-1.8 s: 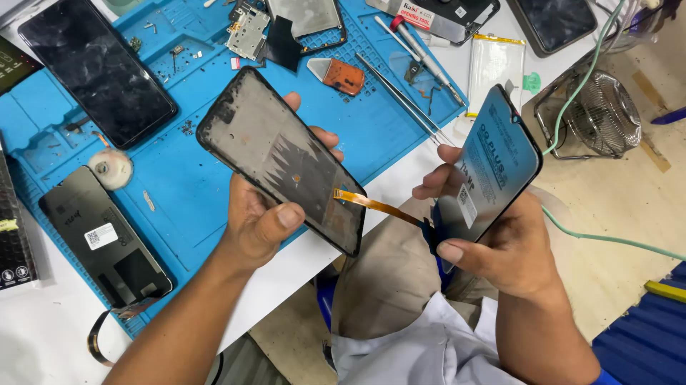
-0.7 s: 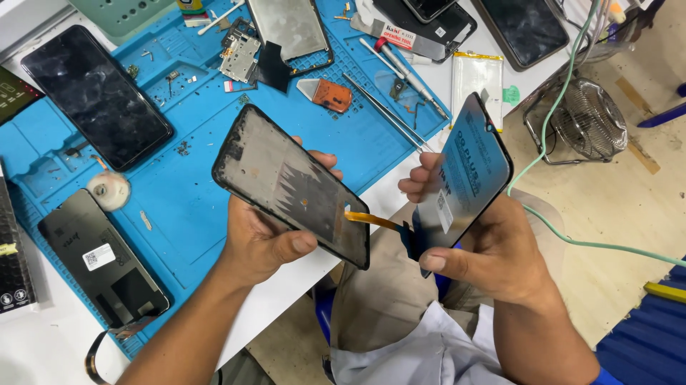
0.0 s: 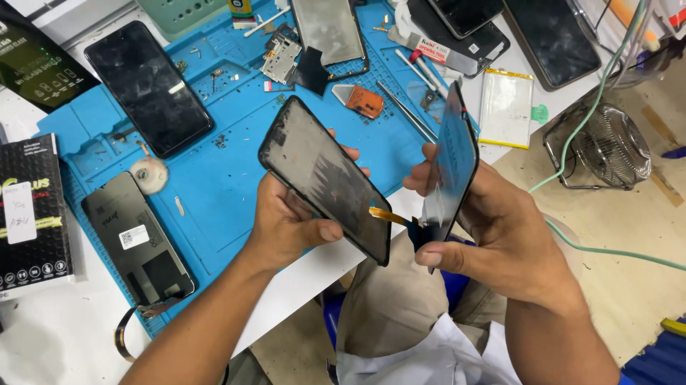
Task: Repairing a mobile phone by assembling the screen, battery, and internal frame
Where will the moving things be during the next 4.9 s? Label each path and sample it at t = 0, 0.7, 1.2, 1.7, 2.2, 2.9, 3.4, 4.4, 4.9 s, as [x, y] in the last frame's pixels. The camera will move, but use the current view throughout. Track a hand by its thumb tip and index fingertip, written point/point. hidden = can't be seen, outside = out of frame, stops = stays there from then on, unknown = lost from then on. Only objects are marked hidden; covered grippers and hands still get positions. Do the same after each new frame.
phone frame with circuit board: [325, 180] [322, 176] [325, 176] [344, 168] [321, 156] [302, 151] [308, 157] [258, 149] [253, 155]
replacement screen with printed film: [449, 173] [420, 183] [421, 166] [387, 164] [348, 156] [316, 150] [318, 156] [265, 141] [257, 146]
left hand: [335, 233]/[333, 141] [327, 231]/[333, 134] [334, 230]/[338, 136] [357, 232]/[354, 154] [341, 222]/[337, 154] [324, 211]/[321, 137] [319, 211]/[328, 133] [258, 161]/[287, 106] [237, 153]/[274, 114]
right hand: [424, 261]/[428, 158] [395, 256]/[403, 171] [396, 235]/[400, 160] [360, 247]/[376, 154] [331, 246]/[340, 149] [306, 241]/[312, 138] [301, 236]/[323, 128] [291, 238]/[307, 143] [340, 195]/[331, 197]

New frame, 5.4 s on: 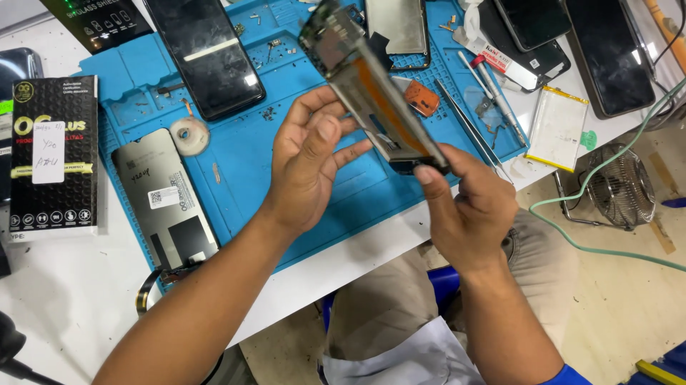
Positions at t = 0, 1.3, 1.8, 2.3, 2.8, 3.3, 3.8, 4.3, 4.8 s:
phone frame with circuit board: [372, 91] [356, 134] [354, 134] [352, 135] [351, 136] [350, 138] [345, 140] [345, 141] [351, 142]
left hand: [331, 121]/[341, 95] [327, 107]/[340, 103] [329, 109]/[344, 95] [325, 114]/[338, 95] [327, 117]/[338, 104] [328, 116]/[345, 97] [317, 125]/[325, 104] [314, 131]/[314, 91] [327, 123]/[324, 89]
right hand: [424, 169]/[430, 146] [373, 211]/[395, 158] [374, 213]/[395, 161] [373, 211]/[391, 163] [374, 213]/[393, 164] [373, 212]/[390, 161] [385, 214]/[398, 165] [397, 214]/[386, 177] [398, 214]/[387, 178]

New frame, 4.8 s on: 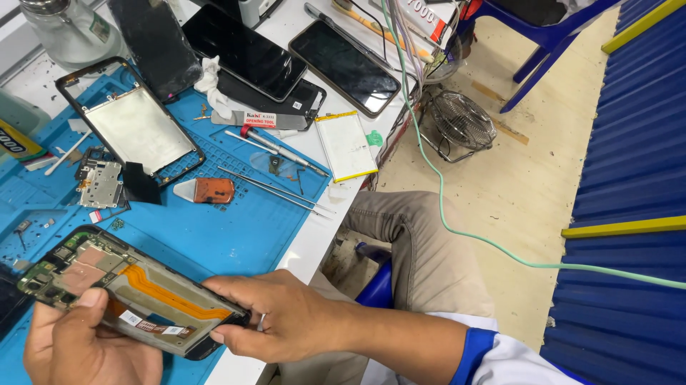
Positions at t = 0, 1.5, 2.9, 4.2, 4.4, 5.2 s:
phone frame with circuit board: [133, 293] [141, 293] [143, 294] stops

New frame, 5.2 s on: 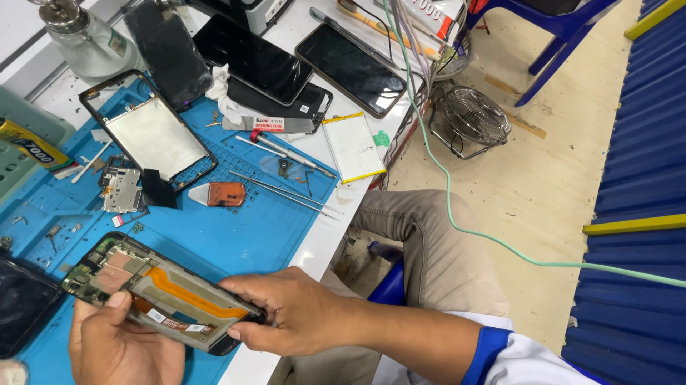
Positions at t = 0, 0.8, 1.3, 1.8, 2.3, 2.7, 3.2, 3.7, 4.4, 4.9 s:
phone frame with circuit board: [163, 294] [181, 264] [169, 282] [158, 295] [168, 287] [184, 271] [166, 281] [156, 288] [155, 289] [165, 284]
left hand: [125, 297]/[111, 263] [208, 305]/[179, 259] [155, 294]/[161, 282] [122, 290]/[130, 320] [158, 301]/[161, 279] [207, 312]/[197, 275] [157, 298]/[168, 305] [132, 294]/[136, 335] [117, 282]/[141, 306] [128, 278]/[153, 310]
right hand: [231, 331]/[216, 302] [235, 311]/[222, 260] [238, 319]/[219, 269] [234, 330]/[215, 278] [237, 322]/[218, 273] [244, 312]/[228, 264] [240, 316]/[224, 267] [242, 318]/[225, 267] [239, 327]/[221, 273] [241, 320]/[223, 269]

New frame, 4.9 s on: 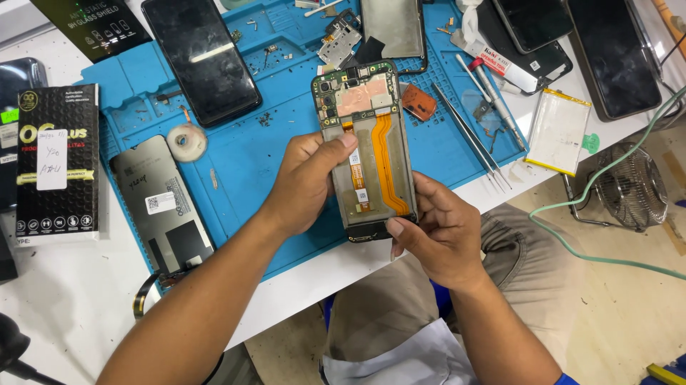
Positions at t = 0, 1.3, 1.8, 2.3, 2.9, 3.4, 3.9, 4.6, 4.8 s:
left hand: [362, 126]/[359, 165] [352, 130]/[352, 162] [351, 133]/[353, 142] [355, 137]/[357, 149] [357, 137]/[361, 147] [353, 135]/[357, 144] [355, 135]/[356, 151] [382, 168]/[374, 132] [380, 177]/[380, 132]
right hand: [391, 222]/[401, 170] [387, 234]/[402, 176] [384, 232]/[400, 175] [383, 235]/[400, 180] [384, 234]/[402, 179] [382, 235]/[400, 183] [381, 234]/[399, 180] [394, 225]/[403, 172] [396, 224]/[405, 172]

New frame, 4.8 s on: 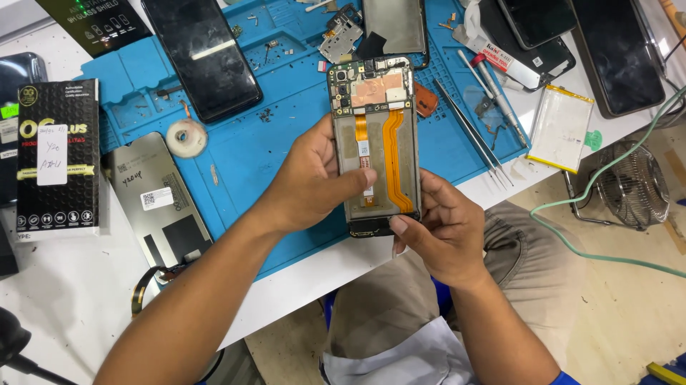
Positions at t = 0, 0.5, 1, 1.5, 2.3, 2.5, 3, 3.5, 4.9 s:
phone frame with circuit board: [374, 147] [371, 146] [368, 148] [366, 152] [350, 149] [353, 148] [349, 149] stops
left hand: [379, 173]/[379, 128] [369, 134]/[374, 131] [364, 127]/[365, 136] [361, 129]/[362, 136] [339, 124]/[371, 114] [340, 123]/[375, 116] [338, 127]/[371, 118] [336, 123]/[372, 119] [332, 124]/[371, 120]
right hand: [396, 220]/[405, 168] [392, 222]/[401, 169] [386, 228]/[399, 174] [386, 230]/[397, 171] [437, 316]/[431, 295] [384, 316]/[399, 312] [413, 325]/[421, 297] [420, 299]/[424, 289] [457, 201]/[472, 228]

